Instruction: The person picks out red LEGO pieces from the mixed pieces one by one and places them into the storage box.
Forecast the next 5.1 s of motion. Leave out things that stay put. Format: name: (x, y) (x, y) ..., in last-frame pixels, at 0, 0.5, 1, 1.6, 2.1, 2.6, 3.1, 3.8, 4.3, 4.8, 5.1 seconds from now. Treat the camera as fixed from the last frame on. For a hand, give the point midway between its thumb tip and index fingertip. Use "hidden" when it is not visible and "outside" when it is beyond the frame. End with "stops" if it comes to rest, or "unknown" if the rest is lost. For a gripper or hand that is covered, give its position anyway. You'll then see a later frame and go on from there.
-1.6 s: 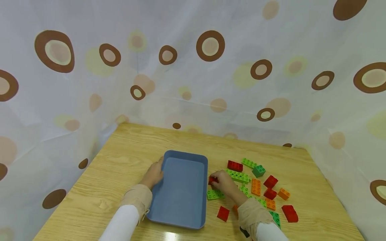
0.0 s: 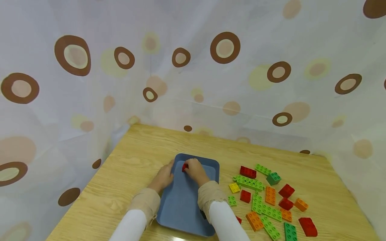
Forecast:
long red rectangular brick: (248, 172) (248, 172) (248, 172) (248, 172) (246, 171) (242, 162) (215, 158) (200, 169) stops
right hand: (189, 165) (189, 162) (221, 148) (248, 166) (249, 170) (244, 161) (219, 156) (204, 168) (205, 167) (233, 159) (264, 166)

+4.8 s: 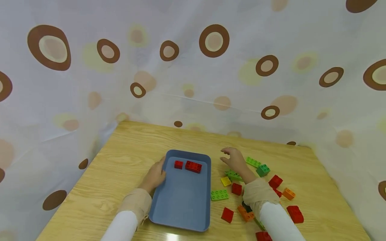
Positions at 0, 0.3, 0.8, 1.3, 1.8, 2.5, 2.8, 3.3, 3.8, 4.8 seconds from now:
tall red square brick: (275, 181) (275, 181) (275, 181) (275, 182) (272, 173) (223, 160) (201, 171) (195, 180) stops
right hand: (224, 153) (254, 159) (275, 172) (276, 176) (273, 167) (224, 157) (202, 168) (196, 176) (203, 168) (237, 185)

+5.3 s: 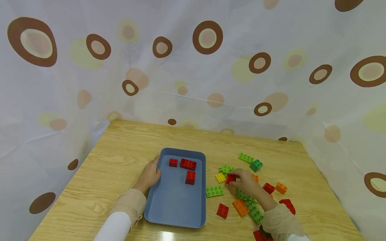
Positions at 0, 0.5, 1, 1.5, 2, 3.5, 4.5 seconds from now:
red square brick: (231, 179) (206, 170) (174, 176) (167, 182) (167, 185) stops
red square brick: (223, 211) (223, 211) hidden hidden hidden (223, 210) (189, 176)
right hand: (232, 176) (207, 169) (176, 174) (170, 181) (170, 183) (222, 206) (189, 172)

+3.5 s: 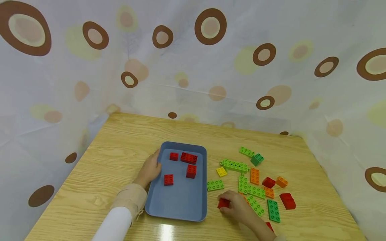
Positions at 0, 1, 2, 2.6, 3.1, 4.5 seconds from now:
red square brick: (224, 204) (190, 170) (182, 190) stops
chunky red square brick: (268, 183) (268, 183) (268, 183) (268, 183) (268, 183) (235, 159)
right hand: (222, 200) (190, 167) (183, 188) (207, 169) (256, 173) (234, 157)

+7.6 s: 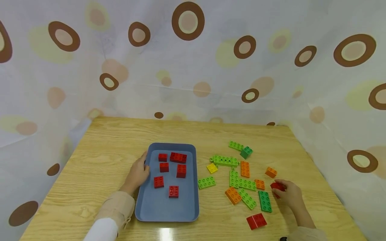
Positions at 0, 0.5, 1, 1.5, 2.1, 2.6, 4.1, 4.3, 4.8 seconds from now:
red curved brick: (278, 187) (262, 172) (232, 168) (200, 174) (184, 199) (184, 204) stops
right hand: (276, 182) (260, 169) (230, 165) (199, 172) (184, 199) (184, 204) (253, 214) stops

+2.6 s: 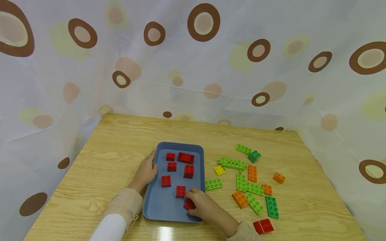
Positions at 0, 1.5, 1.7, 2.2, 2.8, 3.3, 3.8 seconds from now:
wide glossy red rounded brick: (263, 226) (262, 226) (262, 226) (262, 226) (259, 220) (231, 191) (193, 180)
right hand: (190, 204) (260, 219) (260, 219) (259, 219) (256, 215) (230, 187) (194, 178)

